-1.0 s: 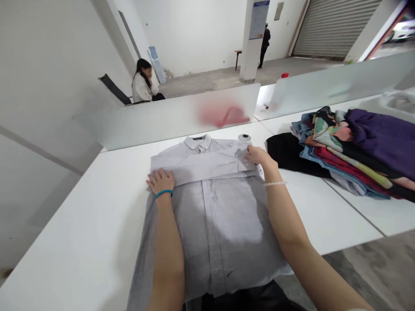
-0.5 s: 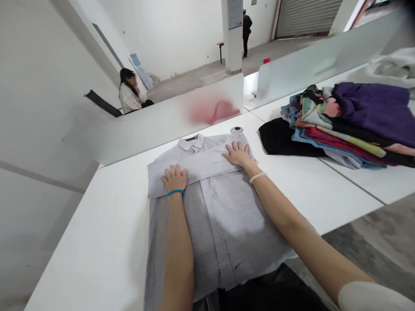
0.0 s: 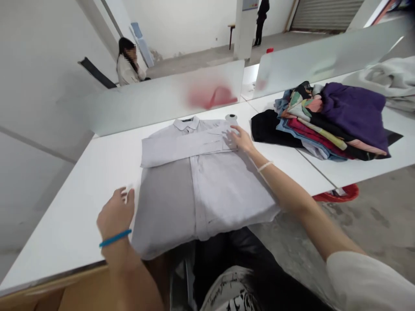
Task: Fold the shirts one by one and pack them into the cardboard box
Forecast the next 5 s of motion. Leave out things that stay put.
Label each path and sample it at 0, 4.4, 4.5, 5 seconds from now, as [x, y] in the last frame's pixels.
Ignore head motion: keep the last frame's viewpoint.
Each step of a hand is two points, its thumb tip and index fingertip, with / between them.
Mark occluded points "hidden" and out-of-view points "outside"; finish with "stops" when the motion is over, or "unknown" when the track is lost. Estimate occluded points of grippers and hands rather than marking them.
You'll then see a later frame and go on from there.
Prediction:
light gray button-up shirt: [198, 180] [202, 172] [206, 176] [215, 186]
left hand: [134, 191]/[128, 191] [266, 185]/[266, 190] [270, 186]/[267, 197] [272, 197]/[275, 189]
right hand: [230, 131]/[230, 129] [321, 198]/[309, 205] [335, 192]/[323, 202] unknown

